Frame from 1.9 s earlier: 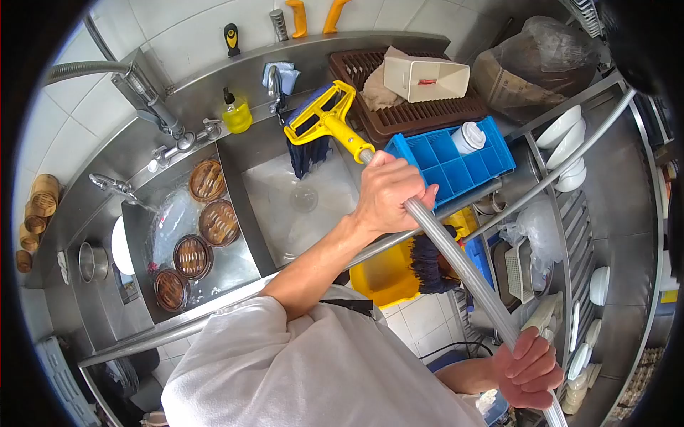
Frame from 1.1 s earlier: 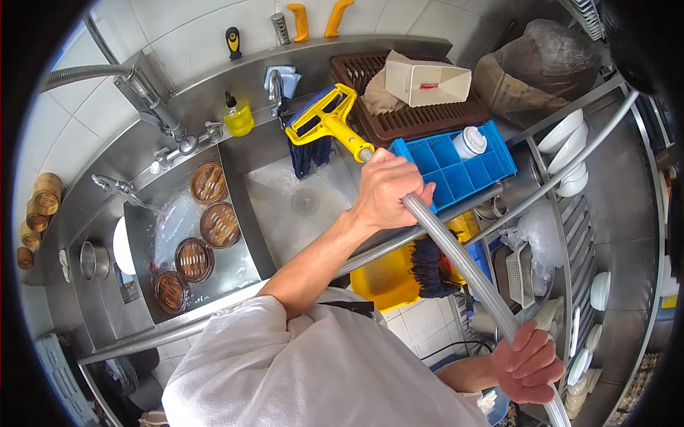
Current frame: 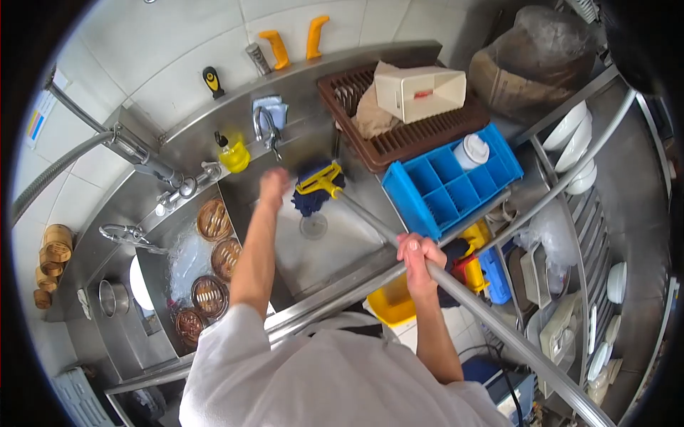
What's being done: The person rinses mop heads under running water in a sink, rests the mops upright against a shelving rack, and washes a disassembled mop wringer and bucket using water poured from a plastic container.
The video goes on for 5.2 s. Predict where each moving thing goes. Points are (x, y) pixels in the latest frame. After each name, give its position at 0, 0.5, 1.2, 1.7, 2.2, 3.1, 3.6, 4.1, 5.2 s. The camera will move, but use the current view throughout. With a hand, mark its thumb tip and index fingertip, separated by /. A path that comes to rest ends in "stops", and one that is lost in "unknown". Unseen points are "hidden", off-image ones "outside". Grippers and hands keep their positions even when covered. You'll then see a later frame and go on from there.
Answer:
mop with yellow clamp: (374, 222) (377, 231) (374, 243) (366, 249) (347, 267) (340, 275) (342, 279) (339, 293) (350, 279)
left hand: (282, 172)/(284, 168) (306, 217)/(305, 208) (321, 213)/(314, 198) (349, 234)/(350, 222) (359, 259)/(345, 261) (337, 278)/(334, 273) (330, 270)/(327, 267) (362, 270)/(339, 276) (345, 268)/(344, 264)
right hand: (412, 242)/(416, 262) (419, 254)/(415, 267) (425, 281)/(417, 293) (396, 293)/(394, 303) (444, 330)/(441, 340) (362, 304)/(369, 315) (356, 317)/(370, 328) outside/(460, 406) (357, 296)/(375, 305)

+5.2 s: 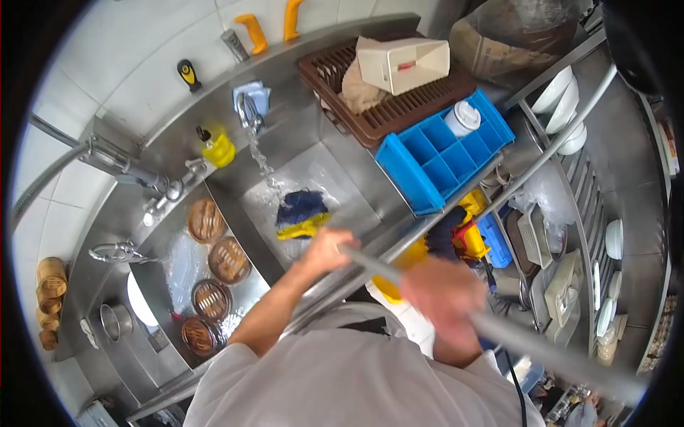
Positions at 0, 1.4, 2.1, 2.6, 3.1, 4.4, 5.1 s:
mop with yellow clamp: (363, 259) (351, 267) (330, 255) (363, 253) (354, 251) (385, 268) (428, 258)
left hand: (352, 249)/(350, 245) (373, 245)/(351, 252) (341, 240)/(332, 243) (361, 249)/(352, 243) (351, 229)/(345, 233) (248, 181)/(260, 164) (305, 279)/(304, 252)
right hand: (384, 275)/(402, 282) (535, 377)/(503, 358) (358, 279)/(361, 282) (430, 309)/(436, 305) (382, 267)/(392, 282) (438, 249)/(421, 268) (487, 232)/(464, 251)

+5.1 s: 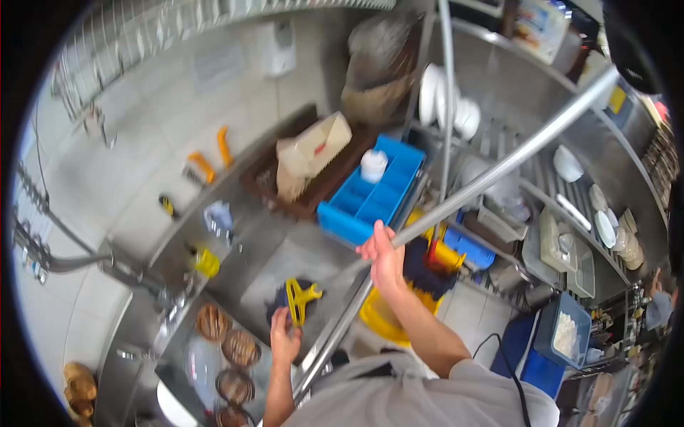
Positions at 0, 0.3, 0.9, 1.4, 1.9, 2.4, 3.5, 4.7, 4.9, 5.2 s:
mop with yellow clamp: (361, 265) (431, 144) (318, 117) (339, 106) (358, 97) (362, 198) (362, 198) (390, 230) (388, 237) (400, 226)
mop with red clamp: (448, 139) (448, 139) (448, 139) (524, 153) (583, 172) (559, 270) (604, 310) (375, 251) (368, 254) (333, 221)
left hand: (297, 329)/(288, 308) (356, 267)/(343, 252) (347, 249)/(330, 239) unknown
right hand: (380, 222)/(377, 244) (384, 190)/(384, 215) (428, 140)/(450, 125) unknown

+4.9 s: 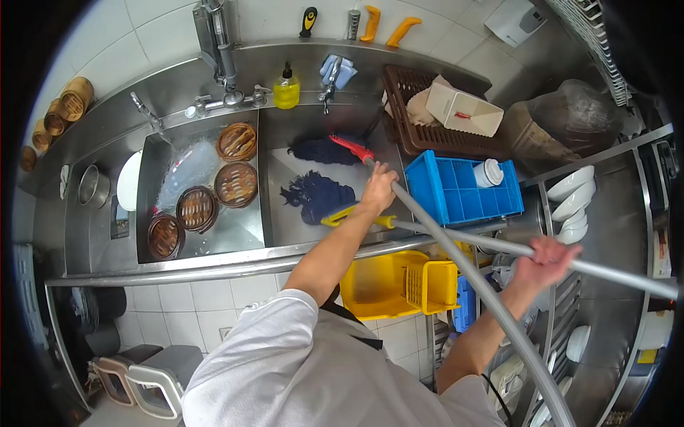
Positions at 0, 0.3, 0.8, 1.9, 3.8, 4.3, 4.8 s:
mop with yellow clamp: (465, 237) (486, 241) (502, 263) (570, 168) (533, 125) (543, 115) (552, 105)
mop with red clamp: (433, 230) (443, 175) (451, 134) (545, 90) (550, 146) (552, 133) (553, 121)
left hand: (393, 187)/(396, 179) (389, 159)/(395, 154) (392, 149)/(391, 141) (410, 150)/(404, 140) (412, 194)/(403, 172) unknown
right hand: (582, 249)/(559, 261) (625, 316)/(603, 324) unknown

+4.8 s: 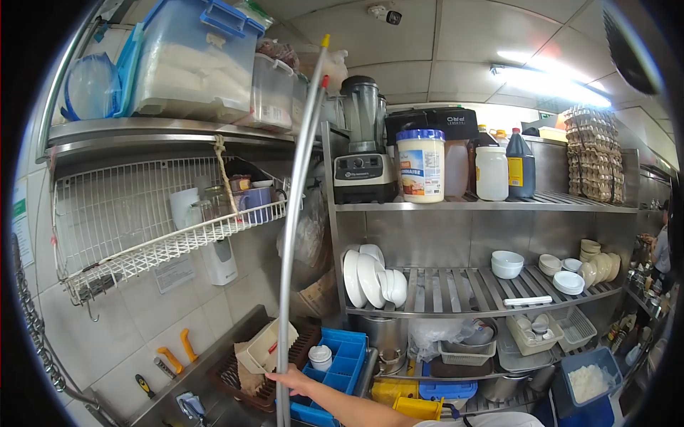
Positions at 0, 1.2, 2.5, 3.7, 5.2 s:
mop with yellow clamp: (285, 278) (277, 318) (314, 360) hidden (326, 319)
mop with red clamp: (286, 299) (273, 348) (289, 348) hidden (303, 325)
yellow mop wringer: (418, 409) (418, 409) (413, 418) hidden (411, 422)
left hand: outside/(273, 426) (284, 415)/(266, 405) (329, 394)/(289, 391) unknown
right hand: (264, 372)/(272, 371) (410, 402)/(409, 396) (443, 416)/(450, 416) unknown

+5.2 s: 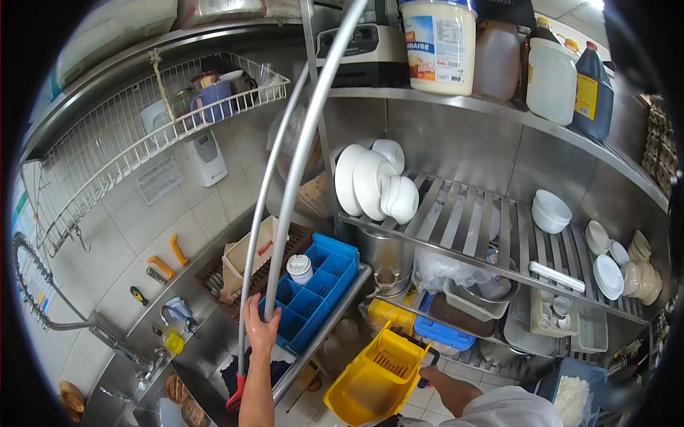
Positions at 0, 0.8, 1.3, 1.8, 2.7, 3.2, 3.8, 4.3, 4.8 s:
mop with yellow clamp: (282, 235) (239, 283) (237, 189) (250, 288) (260, 312) (236, 294) (242, 297) (241, 360) (241, 360)
mop with red clamp: (253, 240) (237, 298) (252, 194) (243, 298) (243, 315) (241, 267) (244, 273) (230, 359) (230, 359)
yellow mop wringer: (395, 355) (390, 357) (396, 355) (395, 350) (383, 355) (407, 405) outside outside outside
left hand: (277, 311)/(260, 298) (249, 319)/(231, 308) (248, 328)/(232, 319) (261, 322)/(239, 313) (271, 322)/(255, 333) (246, 319)/(242, 319) (251, 316)/(246, 314) outside outside
right hand: (415, 371)/(435, 369) (417, 373)/(420, 374) (412, 369)/(415, 369) (428, 356)/(430, 357) (444, 337)/(447, 341) (472, 392)/(473, 397) outside outside outside

